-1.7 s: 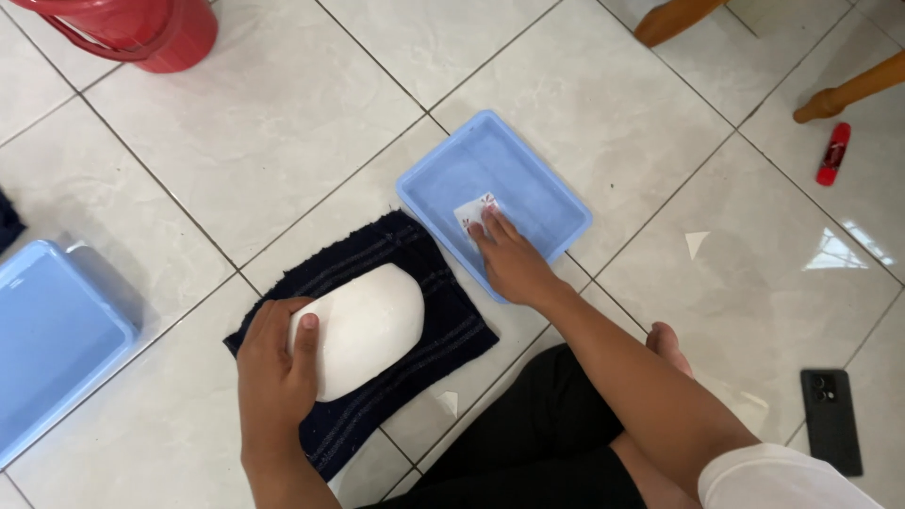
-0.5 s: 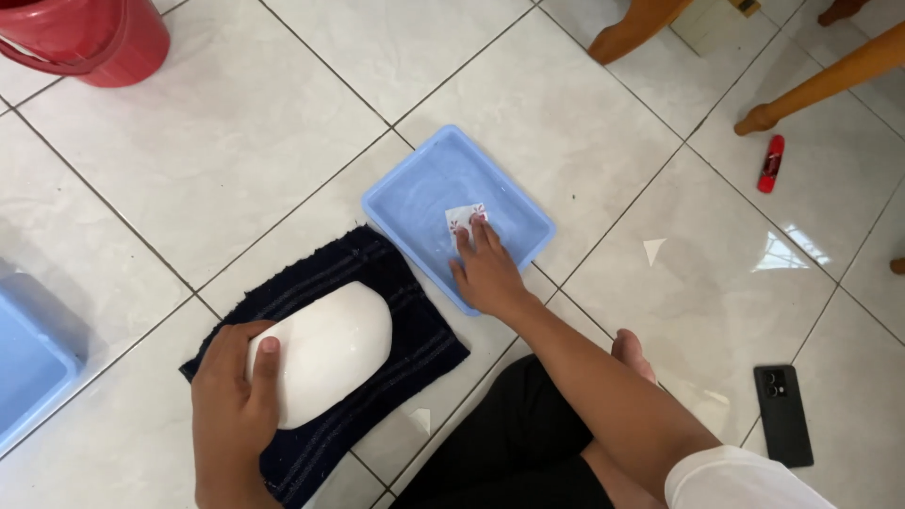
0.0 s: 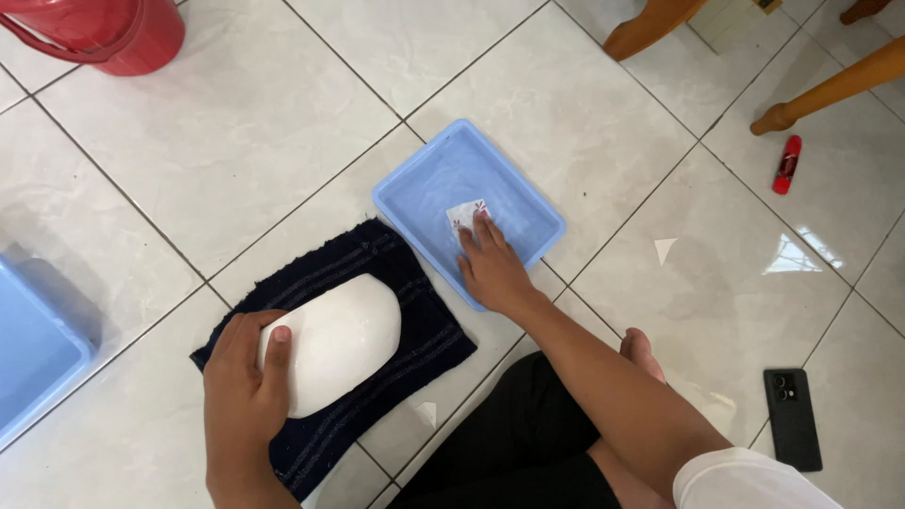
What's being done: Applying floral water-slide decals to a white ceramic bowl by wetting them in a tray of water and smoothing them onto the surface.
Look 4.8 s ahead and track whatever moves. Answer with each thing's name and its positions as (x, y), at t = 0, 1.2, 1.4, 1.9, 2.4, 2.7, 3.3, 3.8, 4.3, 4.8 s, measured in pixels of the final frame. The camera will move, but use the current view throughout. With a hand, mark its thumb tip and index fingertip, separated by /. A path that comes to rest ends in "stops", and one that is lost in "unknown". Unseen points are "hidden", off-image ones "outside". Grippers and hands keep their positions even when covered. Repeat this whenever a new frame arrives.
white ceramic bowl: (332, 344) (333, 346) (335, 345) (336, 347) (331, 340) (328, 336) (311, 345) (308, 350) (309, 346) (322, 340)
cut-out pink tulip decal: (470, 223) (468, 228) (468, 234) (459, 240) (463, 245) (464, 256) (456, 262) stops
left hand: (281, 328)/(291, 325) (284, 329)/(293, 328) (286, 329)/(294, 326) (290, 327)/(294, 339) (291, 313)/(291, 334) (284, 307)/(287, 330) (260, 316)/(283, 334) (268, 316)/(290, 321) (261, 316)/(287, 320) (254, 315)/(279, 324)
right hand: (457, 261)/(461, 231) (465, 255)/(450, 239) (466, 252)/(453, 244) (463, 258)/(450, 241) (457, 257)/(471, 261) (457, 263)/(474, 284) (316, 357)/(307, 332) (269, 384)/(259, 306) (301, 342)/(294, 280) (413, 249)/(429, 241)

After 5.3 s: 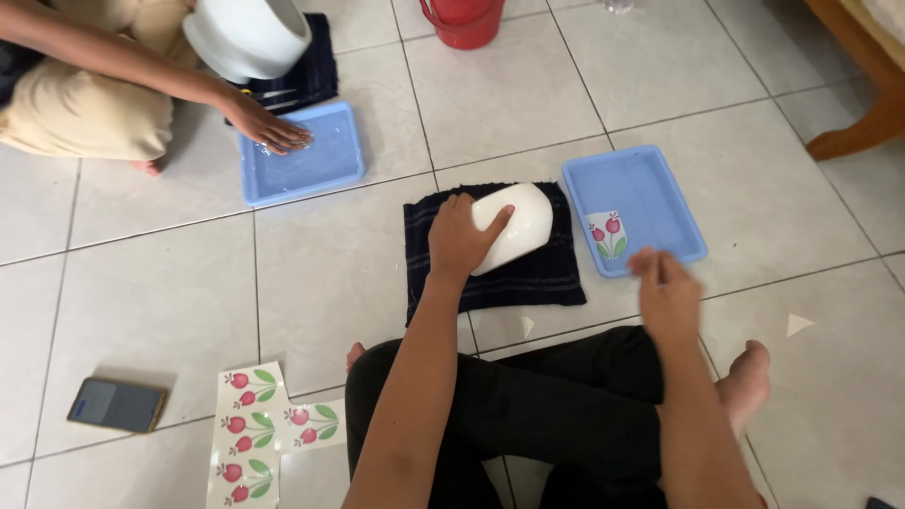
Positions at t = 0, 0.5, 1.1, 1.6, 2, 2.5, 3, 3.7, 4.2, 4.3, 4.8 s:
white ceramic bowl: (506, 226) (517, 247) (516, 228) (495, 203) (502, 204) (507, 205) stops
left hand: (514, 210)/(475, 216) (527, 239)/(485, 238) (530, 207)/(488, 217) (491, 166)/(464, 192) (493, 162)/(471, 192) (500, 163)/(479, 190) stops
right hand: (636, 257)/(633, 262) (594, 278)/(599, 272) (602, 250)/(618, 235) (583, 240)/(597, 233) (588, 237)/(599, 231) (587, 242)/(608, 237) (590, 240)/(611, 237) (585, 243)/(610, 245) (584, 240)/(610, 242) (584, 240)/(610, 242) (579, 248)/(608, 248)

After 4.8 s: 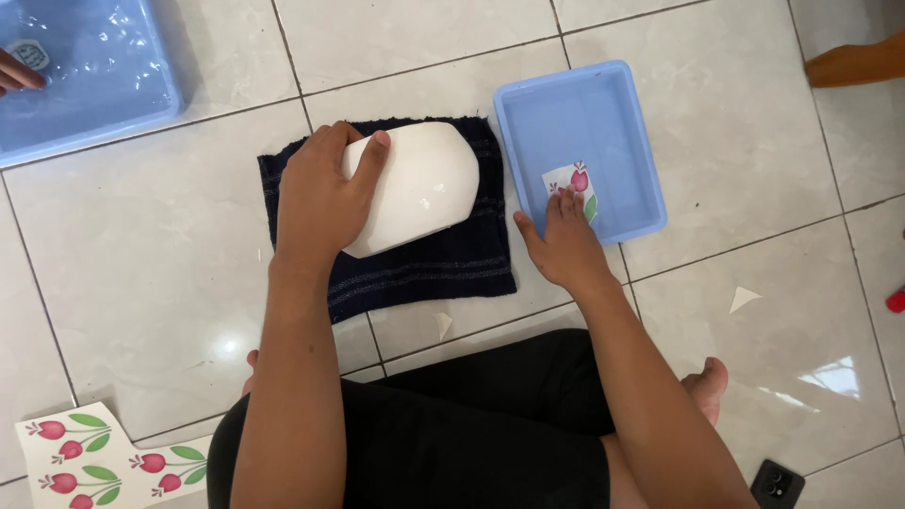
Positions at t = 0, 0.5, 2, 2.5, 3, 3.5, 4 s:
right hand: (516, 215)/(555, 201) (520, 212)/(556, 197) (510, 246)/(549, 216) (513, 243)/(553, 212) (514, 238)/(551, 204) (514, 245)/(553, 213) (514, 250)/(554, 218)

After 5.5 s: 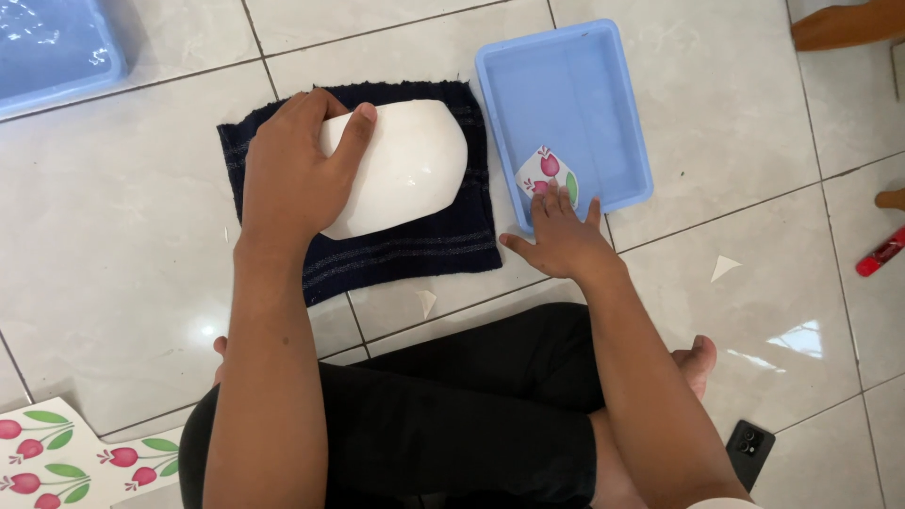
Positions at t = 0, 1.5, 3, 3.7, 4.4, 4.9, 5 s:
cut-out pink tulip decal: (547, 181) (550, 165) (567, 160) stops
right hand: (504, 235)/(537, 194) (565, 155)/(566, 158) (537, 184)/(551, 163) (591, 170)/(579, 144) (562, 196)/(561, 170) (544, 195)/(548, 167) (539, 196)/(548, 166)

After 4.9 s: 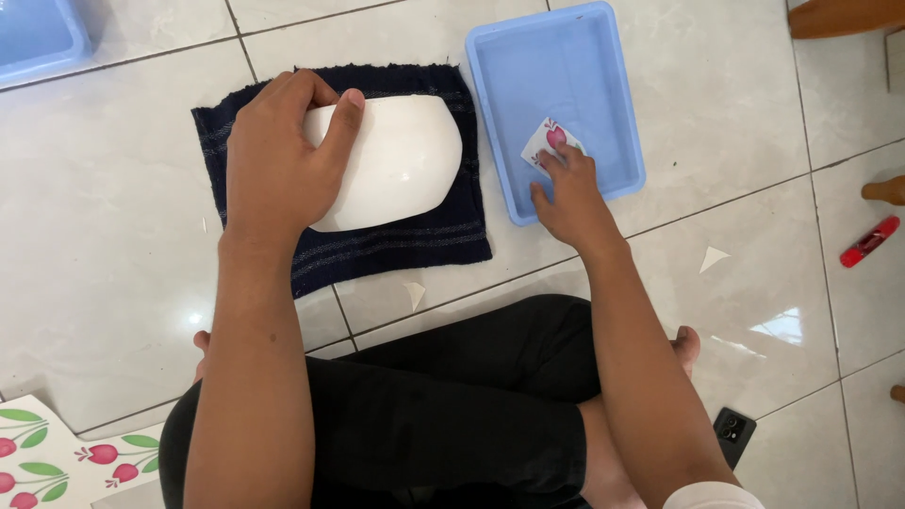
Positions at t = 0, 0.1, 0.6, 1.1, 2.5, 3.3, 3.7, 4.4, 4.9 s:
cut-out pink tulip decal: (553, 148) (553, 149) (553, 147) (550, 149) (551, 162) (541, 169) (540, 170) (539, 172) (553, 146)
right hand: (533, 185)/(538, 156) (529, 185)/(538, 154) (520, 183)/(535, 147) (519, 184)/(531, 146) (555, 200)/(551, 182) (538, 202)/(529, 179) (541, 202)/(527, 185) (545, 170)/(556, 155) (568, 140)/(576, 141)

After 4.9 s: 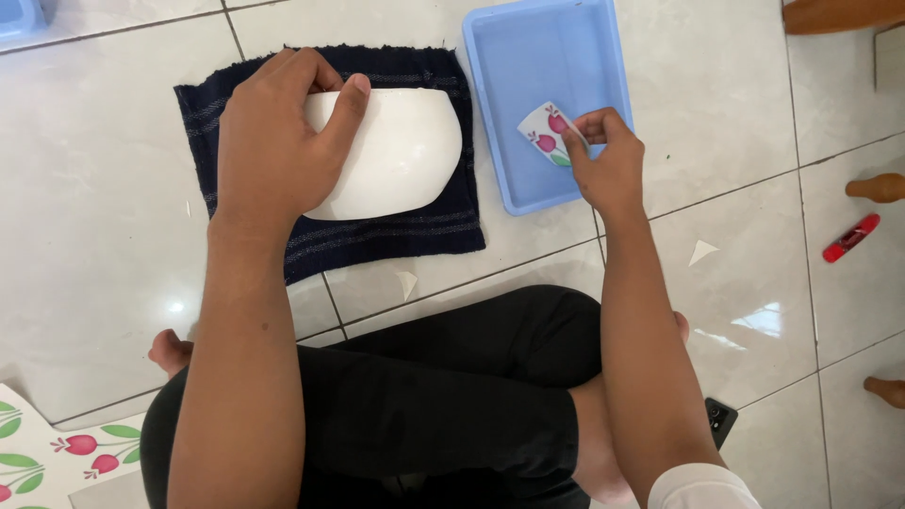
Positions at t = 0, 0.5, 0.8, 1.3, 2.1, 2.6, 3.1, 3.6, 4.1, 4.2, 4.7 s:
white ceramic bowl: (382, 153) (381, 154) (383, 154) (382, 154) (382, 152) (382, 160) (390, 186) (348, 115) (371, 155) (371, 149) (362, 143)
cut-out pink tulip decal: (552, 136) (556, 122) (543, 137) (544, 136) (561, 125) (585, 114) (571, 122) (558, 134) (548, 128) (579, 121) (537, 108)
left hand: (359, 80)/(332, 111) (357, 81)/(332, 111) (357, 82)/(332, 113) (357, 81)/(332, 111) (357, 79)/(330, 109) (360, 90)/(334, 120) (378, 154)/(352, 167) (337, 104)/(326, 128) (389, 130)/(325, 121) (390, 121)/(321, 110) (382, 117)/(318, 105)
right hand: (566, 129)/(575, 131) (572, 118)/(575, 115) (549, 136)/(556, 130) (551, 130)/(553, 129) (585, 123)/(580, 118) (605, 114)/(599, 111) (582, 118)/(584, 116) (554, 131)/(559, 121) (547, 131)/(559, 114) (573, 122)/(587, 115) (531, 105)/(546, 96)

